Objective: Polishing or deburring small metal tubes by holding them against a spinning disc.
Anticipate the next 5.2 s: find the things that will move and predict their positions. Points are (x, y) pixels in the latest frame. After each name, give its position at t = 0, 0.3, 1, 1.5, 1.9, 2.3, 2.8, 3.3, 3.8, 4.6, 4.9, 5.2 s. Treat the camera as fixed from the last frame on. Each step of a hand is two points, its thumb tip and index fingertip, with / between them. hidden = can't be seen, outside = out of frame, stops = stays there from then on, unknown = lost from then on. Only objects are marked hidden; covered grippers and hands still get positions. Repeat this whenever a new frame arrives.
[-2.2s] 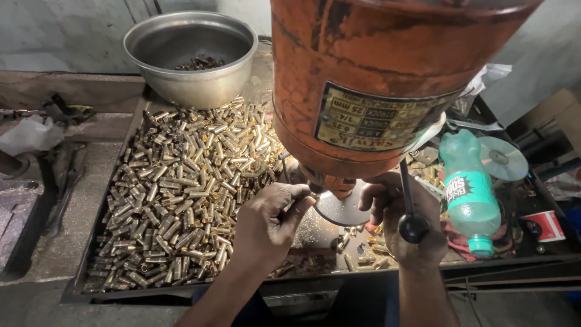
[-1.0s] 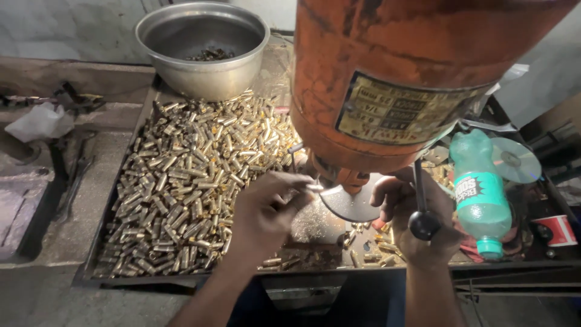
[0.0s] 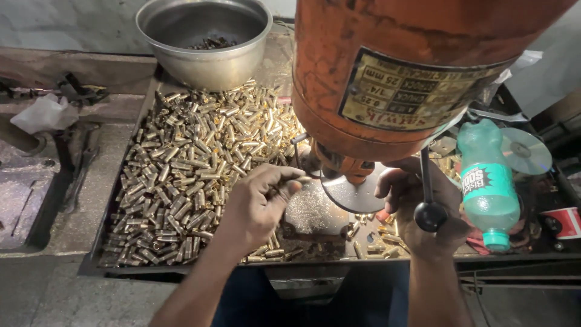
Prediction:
drill press feed lever with black knob: (429, 213) (430, 214) (401, 200) (426, 215) (430, 214) (430, 214) (429, 214) (431, 215) (415, 210) (424, 213) stops
small brass tube: (300, 180) (315, 180) (319, 183) (320, 183) hidden hidden hidden hidden hidden hidden hidden hidden
left hand: (299, 186)/(302, 176) (313, 190)/(315, 177) (317, 190)/(315, 176) (316, 193)/(315, 178) (245, 161)/(254, 168) (250, 193)/(242, 184) (243, 202)/(248, 199) (304, 188)/(307, 176) (315, 189)/(314, 174) (313, 188)/(315, 177) (267, 157)/(274, 156) (274, 172)/(271, 164)
right hand: (475, 235)/(396, 160) (475, 235)/(395, 160) (409, 203)/(399, 164) (440, 215)/(399, 164) (479, 236)/(389, 162) (478, 234)/(387, 163) (484, 232)/(386, 164) (481, 236)/(387, 165) (444, 220)/(388, 163) (441, 218)/(392, 159) (476, 232)/(392, 160) (470, 230)/(390, 158)

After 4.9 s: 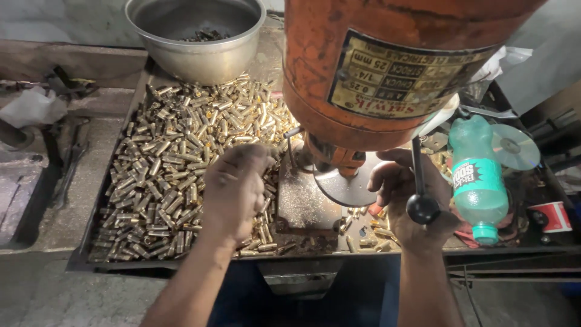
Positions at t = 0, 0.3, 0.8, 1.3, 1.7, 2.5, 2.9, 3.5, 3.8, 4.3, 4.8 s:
drill press feed lever with black knob: (422, 207) (419, 205) (419, 208) (420, 208) (404, 204) (407, 204) (416, 205) (417, 206) (419, 206) (399, 199) (389, 190)
left hand: (261, 153)/(267, 152) (267, 168)/(265, 160) (242, 181)/(244, 171) (299, 185)/(299, 172) (310, 184)/(308, 172) (310, 184)/(309, 169) (224, 147)/(226, 150) (260, 165)/(250, 161) (301, 182)/(303, 171) (309, 180)/(307, 170) (309, 181)/(307, 171)
right hand: (467, 226)/(386, 156) (461, 224)/(383, 155) (460, 228)/(383, 158) (463, 229)/(384, 157) (427, 208)/(385, 154) (421, 202)/(386, 158) (455, 223)/(384, 156) (459, 225)/(384, 158) (458, 225)/(385, 155) (415, 204)/(384, 155) (392, 190)/(387, 157)

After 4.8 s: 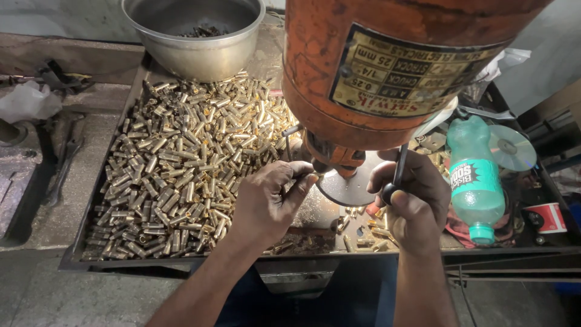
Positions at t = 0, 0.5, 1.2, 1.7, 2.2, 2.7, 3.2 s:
drill press feed lever with black knob: (392, 191) (420, 205) (417, 205) (420, 205) (394, 194) (387, 186) (421, 203)
left hand: (311, 181)/(309, 170) (256, 146)/(261, 149) (227, 171)/(224, 173) (309, 181)/(310, 169) (312, 180)/(309, 169) (312, 180)/(308, 170) (218, 140)/(221, 155)
right hand: (395, 191)/(390, 158) (460, 226)/(387, 154) (457, 224)/(383, 155) (463, 225)/(384, 155) (407, 199)/(387, 155) (396, 189)/(385, 154) (463, 225)/(386, 156)

